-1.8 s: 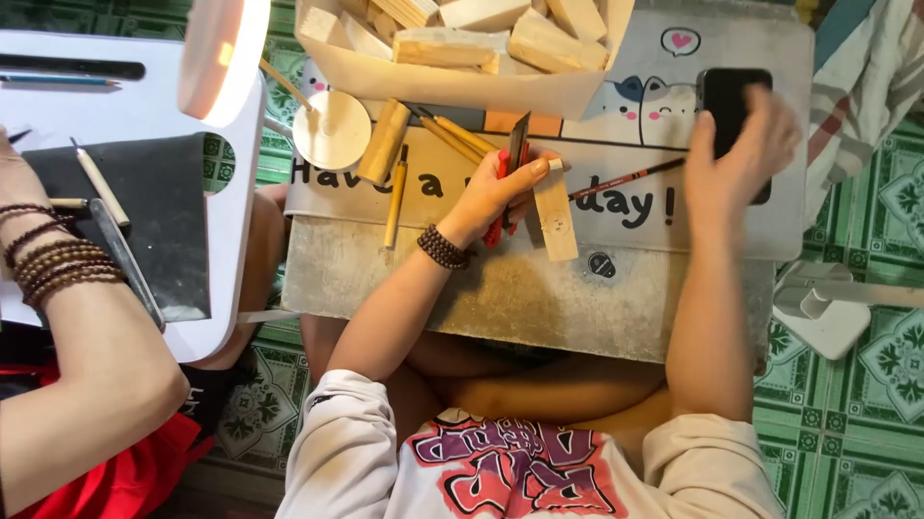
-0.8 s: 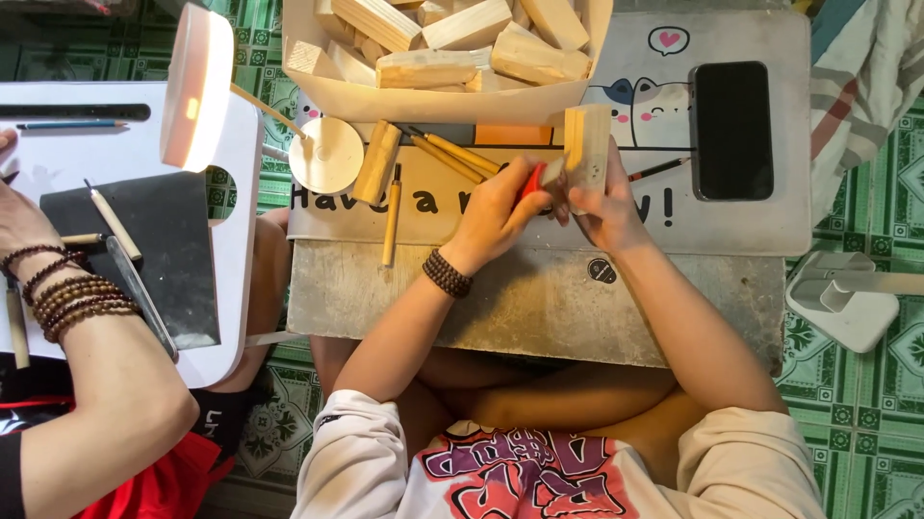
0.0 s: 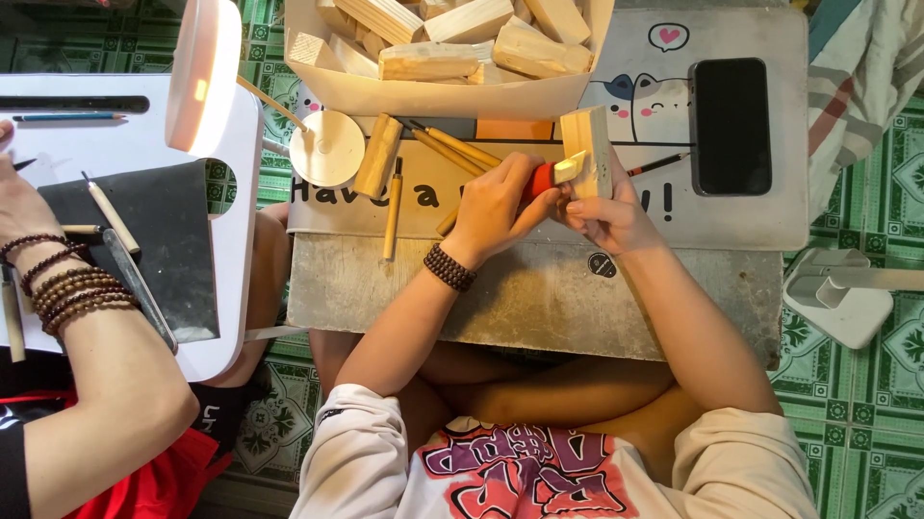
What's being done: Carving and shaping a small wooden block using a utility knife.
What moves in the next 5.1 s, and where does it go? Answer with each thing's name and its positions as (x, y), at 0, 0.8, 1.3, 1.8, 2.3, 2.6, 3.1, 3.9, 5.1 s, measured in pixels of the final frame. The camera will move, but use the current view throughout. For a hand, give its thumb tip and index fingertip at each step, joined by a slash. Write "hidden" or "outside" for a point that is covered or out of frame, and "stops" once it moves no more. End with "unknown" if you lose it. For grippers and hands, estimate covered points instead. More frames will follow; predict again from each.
red utility knife: (544, 177) (552, 192) (542, 179) (554, 194) stops
left hand: (560, 193)/(543, 167) (572, 216)/(553, 181) (564, 200)/(538, 173) (572, 214)/(554, 191) (569, 213)/(545, 198) (565, 207)/(537, 193) (559, 198)/(534, 192) (567, 209)/(546, 200) (569, 210)/(537, 201)
right hand: (569, 210)/(579, 136) (575, 202)/(599, 120) (617, 151)/(584, 130) (611, 158)/(589, 125) (578, 232)/(579, 122) (549, 207)/(577, 114) (551, 191)/(575, 120) (546, 197)/(585, 113) (555, 190)/(623, 113)

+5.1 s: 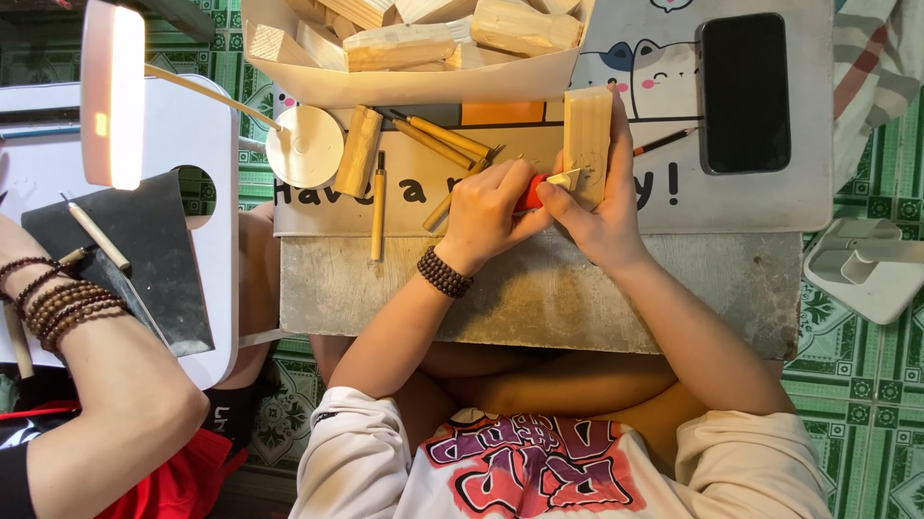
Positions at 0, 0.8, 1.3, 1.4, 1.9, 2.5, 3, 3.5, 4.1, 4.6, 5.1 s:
wooden block with drawn face: (588, 144) (574, 158) (587, 123) (583, 125) (575, 143) (576, 143) (583, 144) (583, 145) (581, 142) stops
red utility knife: (536, 189) (494, 166) (508, 185) (538, 190) (539, 185) (538, 184) (546, 186) (548, 185) (548, 184) (545, 182) (538, 183)
left hand: (558, 203)/(525, 193) (545, 170)/(528, 125) (527, 195)/(517, 176) (549, 207)/(552, 183) (546, 197)/(554, 180) (545, 194)/(551, 174) (557, 193)/(547, 175) (557, 194)/(547, 175) (555, 195)/(546, 176) (551, 191)/(545, 178) (546, 194)/(553, 183)
right hand: (542, 182)/(614, 92) (646, 132)/(566, 125) (605, 144)/(624, 99) (602, 148)/(620, 105) (587, 170)/(617, 123) (583, 178)/(621, 128) (559, 174)/(607, 128) (559, 169)/(607, 133) (572, 171)/(609, 131) (575, 166)/(604, 122) (593, 164)/(614, 129)

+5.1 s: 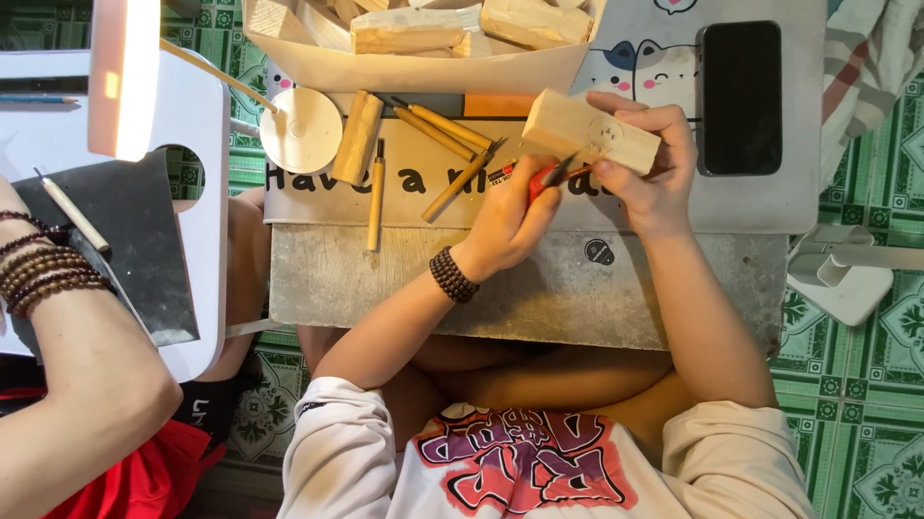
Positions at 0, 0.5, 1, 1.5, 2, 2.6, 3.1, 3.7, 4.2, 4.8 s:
wooden block with drawn face: (591, 133) (563, 127) (590, 139) (589, 143) (594, 140) (598, 135) (601, 133) (607, 131) stops
red utility knife: (544, 179) (522, 164) (542, 183) (547, 184) (551, 181) stops
left hand: (552, 189)/(559, 179) (538, 177)/(535, 139) (556, 196)/(561, 147) (556, 203)/(559, 167) (559, 196)/(548, 182) (560, 192)/(535, 185) (561, 200)/(549, 176) (566, 197)/(554, 168) (565, 197)/(564, 159) (564, 199)/(551, 169)
right hand: (602, 161)/(625, 127) (567, 175)/(571, 102) (572, 188)/(576, 112) (557, 213)/(580, 101) (554, 194)/(601, 79) (557, 186)/(628, 73) (563, 178)/(625, 72) (558, 172)/(636, 67) (564, 185)/(640, 67) (567, 175)/(630, 71)

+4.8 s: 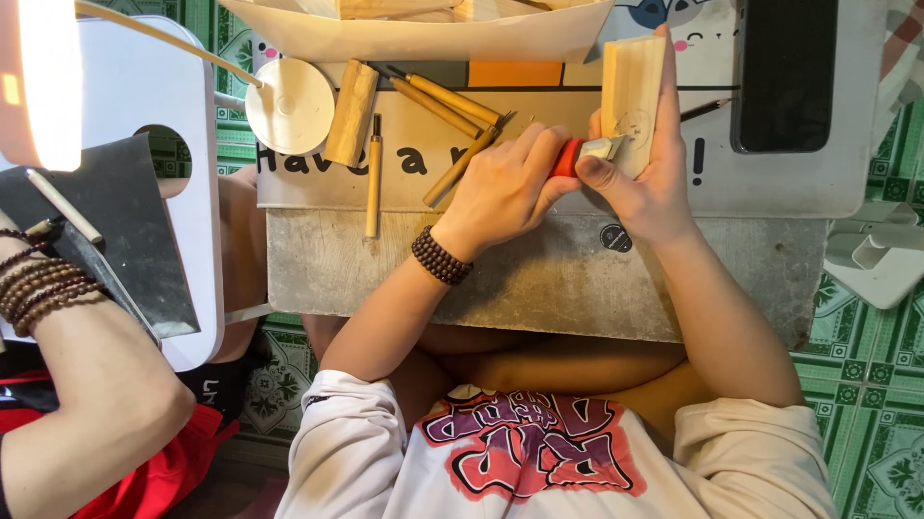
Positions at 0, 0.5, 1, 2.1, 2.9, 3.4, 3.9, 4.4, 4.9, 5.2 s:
wooden block with drawn face: (631, 105) (636, 104) (638, 103) (631, 94) (615, 109) (608, 115) (609, 114) (606, 112) (598, 110) (599, 109)
red utility knife: (569, 157) (575, 153) (578, 154) (531, 148) (569, 161) (569, 167) (565, 167) (567, 157) stops
left hand: (577, 185)/(563, 149) (583, 186)/(562, 135) (589, 185)/(562, 132) (575, 156)/(566, 146) (587, 182)/(570, 139) (582, 189)/(564, 157) (576, 187)/(547, 166) (577, 179)/(545, 159) (571, 176)/(543, 151) (574, 172)/(545, 147)
right hand: (581, 159)/(659, 34) (577, 144)/(668, 41) (577, 141)/(665, 39) (659, 102)/(624, 54) (591, 181)/(605, 51) (580, 185)/(591, 60) (577, 182)/(595, 56) (577, 169)/(587, 69) (568, 159)/(578, 79) (569, 151)/(581, 81)

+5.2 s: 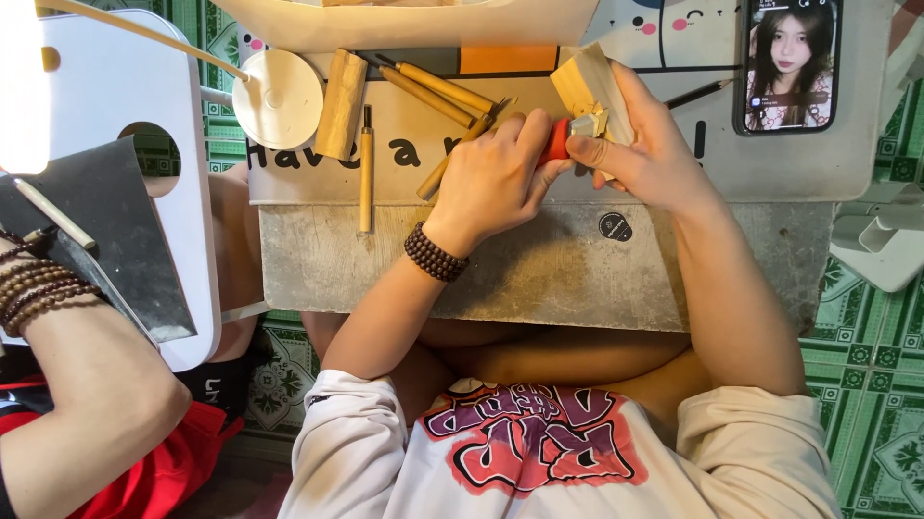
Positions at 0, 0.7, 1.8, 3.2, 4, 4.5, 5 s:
wooden block with drawn face: (593, 95) (595, 96) (595, 94) (595, 94) (582, 138) (595, 133) (583, 129)
red utility knife: (559, 140) (558, 144) (558, 145) (560, 143) (487, 147) (483, 115) (496, 116)
left hand: (570, 161)/(539, 136) (571, 156)/(550, 172) (569, 167)/(536, 158) (573, 160)/(551, 161) (515, 132)/(521, 116) (514, 110)/(515, 104) (543, 119)/(549, 75)
right hand: (564, 140)/(575, 66) (581, 151)/(575, 64) (566, 146)/(575, 53) (576, 149)/(576, 55) (648, 93)/(548, 112) (614, 114)/(573, 105) (604, 117)/(567, 92)

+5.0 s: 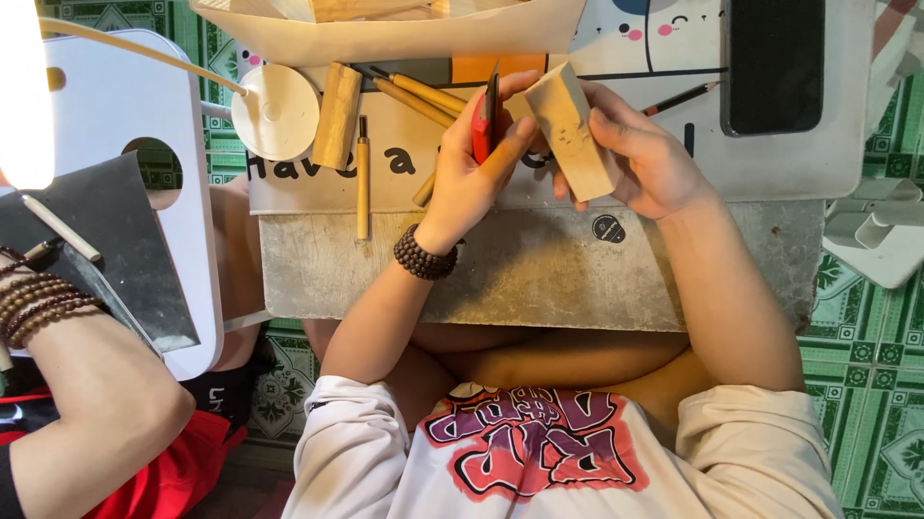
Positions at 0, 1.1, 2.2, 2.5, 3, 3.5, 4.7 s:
wooden block with drawn face: (570, 131) (552, 87) (585, 82) (569, 86) (572, 128) (596, 69) (574, 105)
red utility knife: (485, 121) (526, 154) (541, 146) (536, 143) (474, 123) (496, 130) (550, 162)
left hand: (530, 122)/(535, 80) (573, 166)/(553, 164) (555, 167)/(544, 136) (550, 165)/(538, 132) (530, 128)/(514, 76) (513, 139)/(510, 126) (566, 185)/(557, 143)
right hand: (591, 120)/(554, 96) (589, 130)/(565, 64) (594, 134)/(571, 69) (573, 140)/(576, 74) (595, 143)/(588, 106) (638, 89)/(626, 41) (614, 126)/(616, 74)

